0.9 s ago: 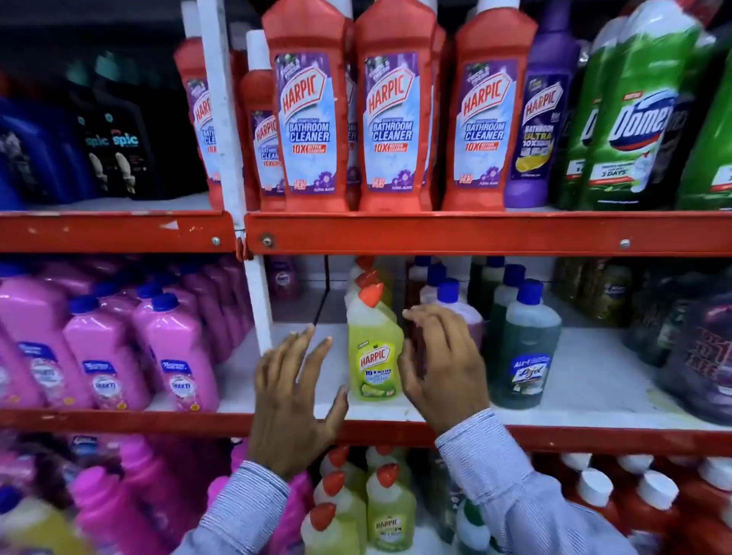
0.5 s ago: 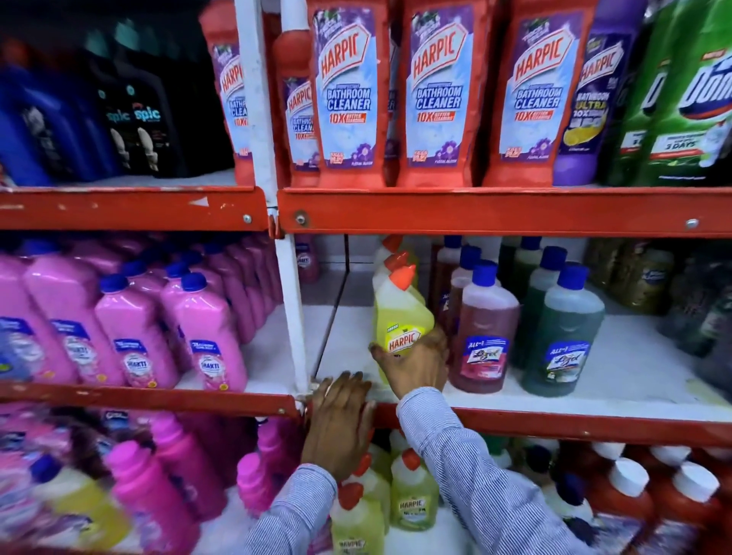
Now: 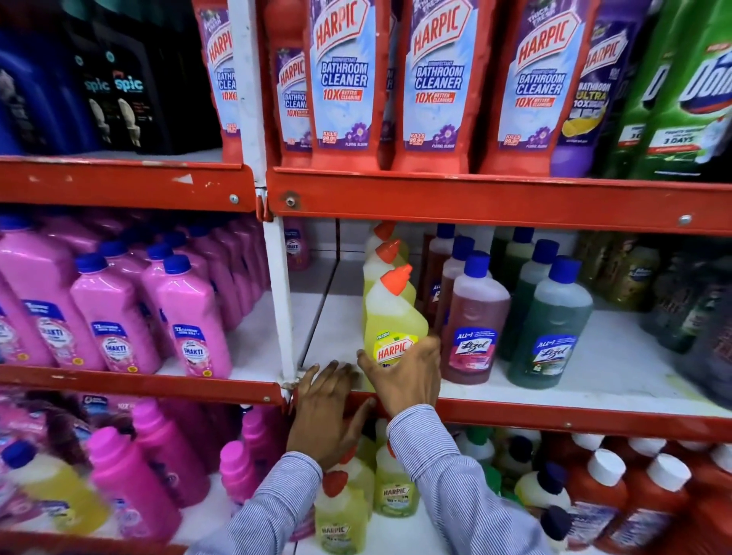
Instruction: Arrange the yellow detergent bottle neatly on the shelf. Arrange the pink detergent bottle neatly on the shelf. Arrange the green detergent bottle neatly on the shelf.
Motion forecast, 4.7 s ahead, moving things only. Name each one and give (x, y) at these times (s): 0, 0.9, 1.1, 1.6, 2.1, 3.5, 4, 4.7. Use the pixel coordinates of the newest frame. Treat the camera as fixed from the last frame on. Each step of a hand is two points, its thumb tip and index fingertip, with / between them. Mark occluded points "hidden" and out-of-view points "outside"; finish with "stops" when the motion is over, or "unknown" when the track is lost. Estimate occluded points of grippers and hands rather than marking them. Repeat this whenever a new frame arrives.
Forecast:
pink Lizol bottle with blue cap: (474, 323) (476, 322) (481, 331) stops
green Lizol bottle with blue cap: (551, 326) (551, 326) (551, 326) (556, 326) (559, 335) (567, 343) stops
left hand: (367, 401)/(355, 374) (373, 398)/(359, 381) (375, 397)/(360, 383) (374, 399)/(358, 384) (375, 399)/(359, 386) (384, 384)/(372, 361) (383, 384)/(362, 353) (469, 386)/(444, 350)
right hand: (358, 353)/(416, 345) (440, 355)/(492, 352) (442, 370)/(495, 363) (535, 372)/(575, 360) (518, 365)/(574, 362) (417, 392)/(415, 353) (433, 393)/(435, 363) (483, 403)/(493, 353)

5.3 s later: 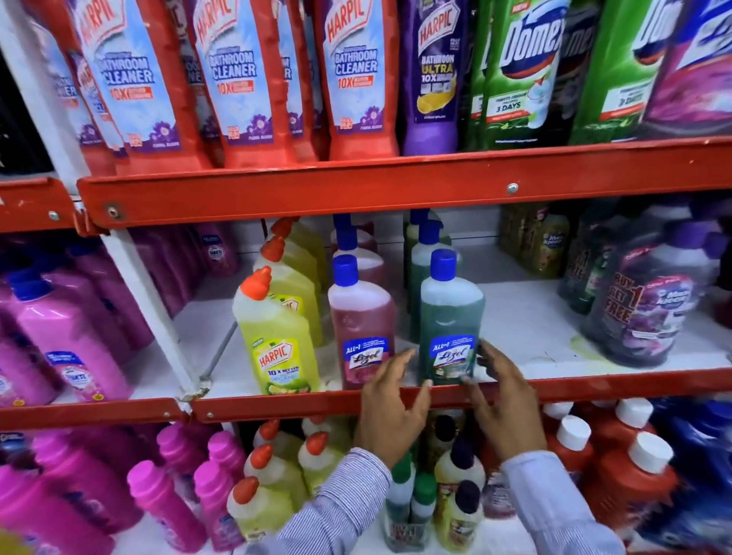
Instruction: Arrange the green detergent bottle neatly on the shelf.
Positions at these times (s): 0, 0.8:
green Lizol bottle with blue cap: (450, 322) (451, 302)
left hand: (428, 380)/(416, 350) (445, 353)/(422, 324)
right hand: (468, 378)/(475, 344) (475, 354)/(482, 319)

